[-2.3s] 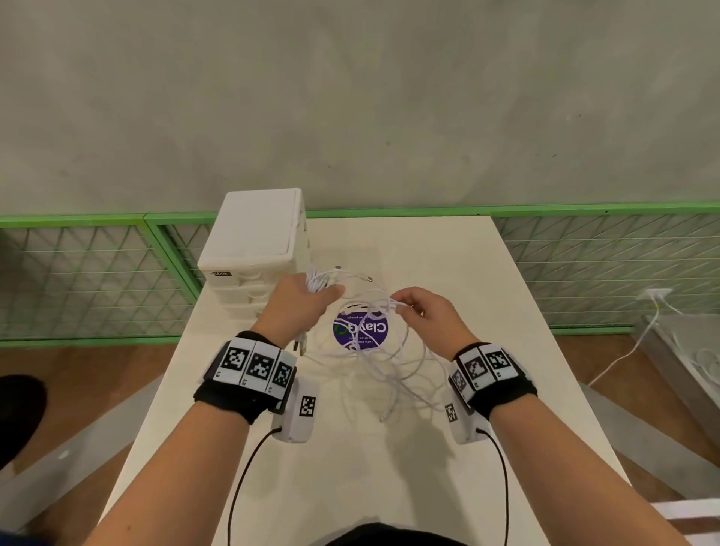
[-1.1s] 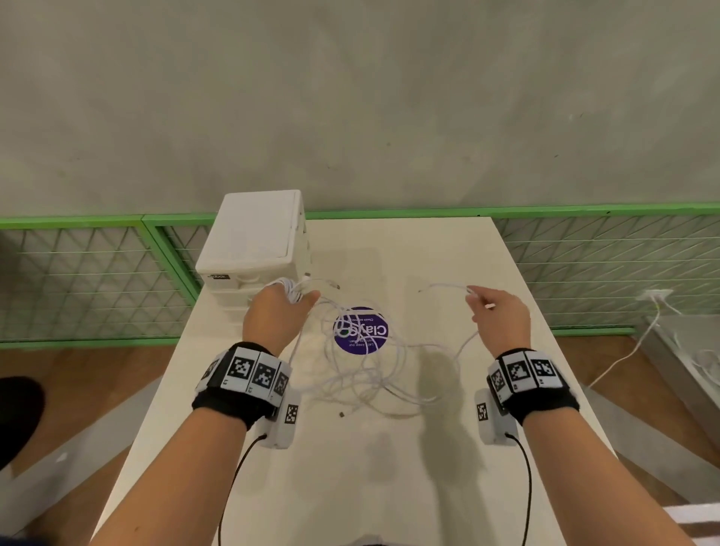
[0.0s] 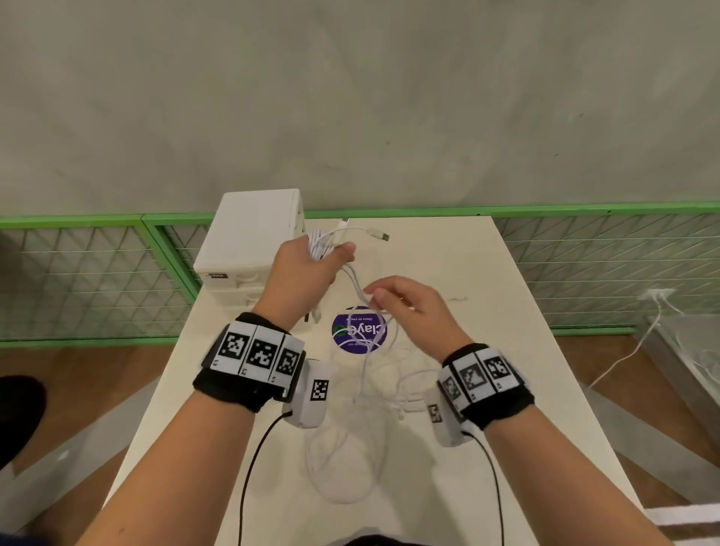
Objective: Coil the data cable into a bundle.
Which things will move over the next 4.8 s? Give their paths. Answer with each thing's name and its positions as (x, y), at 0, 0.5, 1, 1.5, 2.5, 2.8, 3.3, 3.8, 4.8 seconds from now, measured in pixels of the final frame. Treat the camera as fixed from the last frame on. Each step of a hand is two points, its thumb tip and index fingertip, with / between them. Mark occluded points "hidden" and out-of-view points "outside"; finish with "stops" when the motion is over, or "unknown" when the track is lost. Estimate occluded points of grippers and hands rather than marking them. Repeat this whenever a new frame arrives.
white data cable: (343, 276) (341, 259) (378, 283) (343, 241) (346, 285) (339, 272) (294, 237) (346, 245) (341, 302)
left hand: (350, 237)/(345, 256) (368, 244)/(352, 270) (393, 291)/(370, 319) (317, 182)/(338, 223) (366, 295)/(338, 309) (358, 279)/(339, 298) (316, 222)/(306, 245) (370, 242)/(351, 267) (361, 314)/(334, 333)
right hand: (377, 291)/(365, 290) (341, 315)/(352, 264) (394, 259)/(376, 262) (363, 332)/(350, 338) (403, 311)/(401, 311) (406, 313)/(399, 277) (403, 348)/(405, 348) (363, 294)/(396, 246) (383, 269)/(377, 250)

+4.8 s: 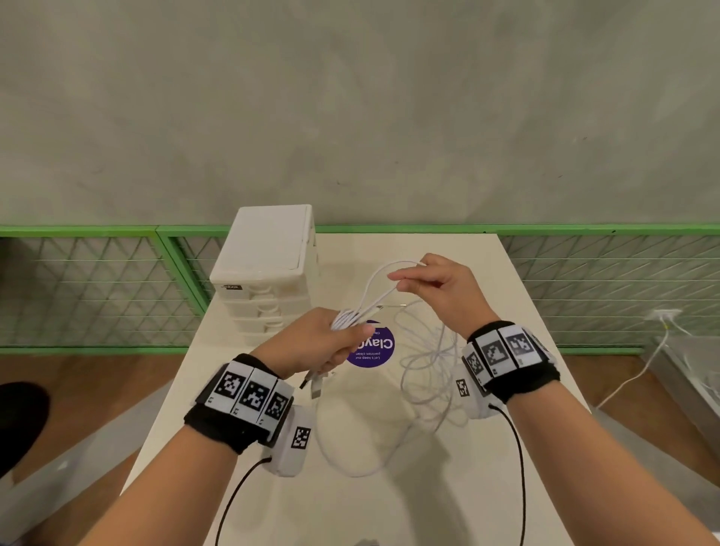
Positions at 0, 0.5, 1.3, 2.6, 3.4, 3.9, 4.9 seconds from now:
white data cable: (354, 315) (347, 294) (351, 288) (362, 320) (336, 270) (372, 286) (360, 320)
left hand: (374, 326)/(348, 345) (364, 293)/(344, 319) (351, 261)/(340, 297) (397, 328)/(373, 343) (327, 237)/(325, 273) (353, 239)/(358, 285) (381, 311)/(365, 344)
right hand: (395, 283)/(390, 265) (399, 289)/(402, 272) (384, 293)/(380, 281) (380, 329)/(375, 323) (407, 372)/(433, 315) (387, 287)/(385, 306) (372, 318)/(377, 310)

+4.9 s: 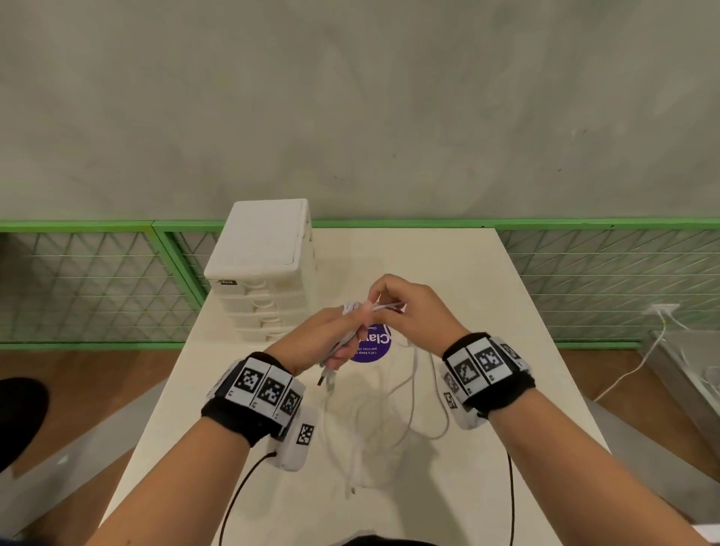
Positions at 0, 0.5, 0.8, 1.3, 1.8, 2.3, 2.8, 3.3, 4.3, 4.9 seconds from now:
white data cable: (354, 315) (337, 284) (281, 265) (343, 276) (357, 307) (349, 260) (308, 244) (340, 288) (336, 307) (369, 287)
left hand: (375, 306)/(359, 340) (353, 284)/(349, 304) (296, 258)/(283, 280) (362, 277)/(364, 297) (379, 305)/(367, 338) (318, 213)/(347, 255) (348, 253)/(338, 261) (363, 295)/(341, 318) (362, 301)/(344, 333) (364, 250)/(377, 271)
right hand: (366, 314)/(371, 305) (383, 313)/(379, 300) (423, 320)/(417, 326) (417, 286)/(410, 269) (398, 269)/(386, 262) (375, 324)/(376, 337) (356, 319)/(349, 337) (451, 262)/(434, 277) (388, 287)/(389, 270) (370, 312)/(358, 318)

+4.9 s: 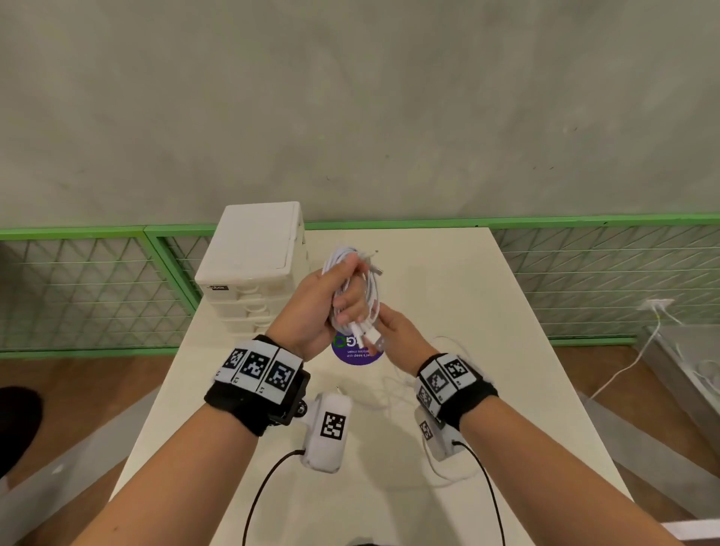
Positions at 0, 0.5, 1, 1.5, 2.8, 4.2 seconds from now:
white data cable: (360, 290) (268, 243) (356, 301) (344, 274) (305, 272) (272, 261)
left hand: (353, 254)/(367, 275) (300, 244)/(300, 246) (380, 310)/(367, 330) (351, 248)/(350, 270) (334, 270)/(329, 285) (319, 261)/(301, 282)
right hand: (363, 315)/(350, 322) (344, 365)/(330, 360) (396, 284)/(388, 281) (366, 334)/(365, 350) (353, 291)/(343, 299) (361, 326)/(347, 333)

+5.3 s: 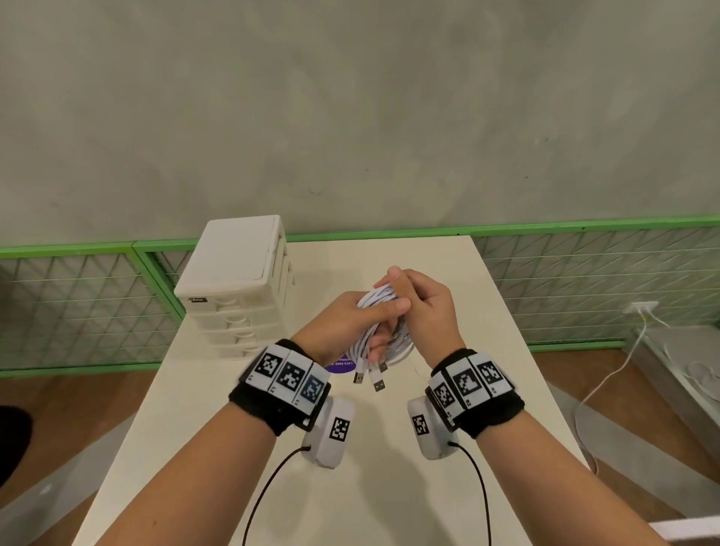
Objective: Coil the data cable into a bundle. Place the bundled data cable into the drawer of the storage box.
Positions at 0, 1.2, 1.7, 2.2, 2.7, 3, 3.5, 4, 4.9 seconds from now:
white data cable: (381, 321) (290, 314) (289, 317) (284, 320) (234, 331) (226, 357) (237, 354) (241, 353) (237, 349)
translucent plastic drawer: (242, 343) (244, 335) (237, 338) (227, 361) (211, 365) stops
left hand: (410, 304)/(386, 335) (243, 341)/(252, 343) (244, 347)/(243, 351) (229, 386)/(233, 390) (210, 337)/(218, 336) (211, 345)/(216, 354) (219, 341)/(220, 350) (231, 334)/(224, 339) (218, 335)/(225, 334)
right hand: (392, 269)/(379, 290) (257, 284)/(258, 268) (254, 285)/(259, 268) (254, 285)/(257, 269) (235, 281)/(242, 301) (253, 319)/(237, 340) (250, 343)/(254, 347) (254, 344)/(266, 343) (230, 364)/(250, 336)

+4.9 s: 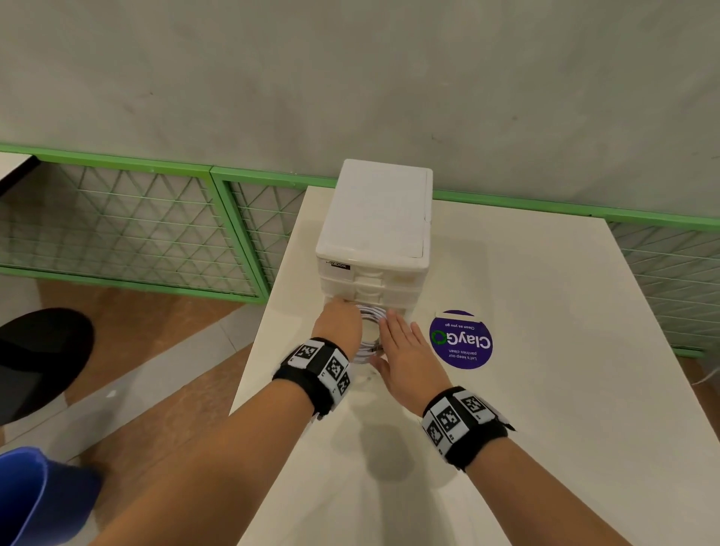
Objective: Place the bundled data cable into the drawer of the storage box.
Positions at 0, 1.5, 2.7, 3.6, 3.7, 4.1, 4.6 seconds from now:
white data cable: (368, 331) (359, 320) (359, 309) (347, 305) (343, 304) (341, 303) hidden
translucent plastic drawer: (364, 356) (361, 335) (360, 319) (347, 317) (343, 315) (341, 311) (381, 302)
left hand: (345, 311)/(346, 307) (359, 234)/(321, 211) stops
right hand: (373, 355)/(380, 317) (370, 356)/(384, 315) (383, 336)/(386, 324) (353, 318)/(362, 317) (351, 308)/(365, 314) (351, 314)/(364, 317) (364, 336)/(340, 309)

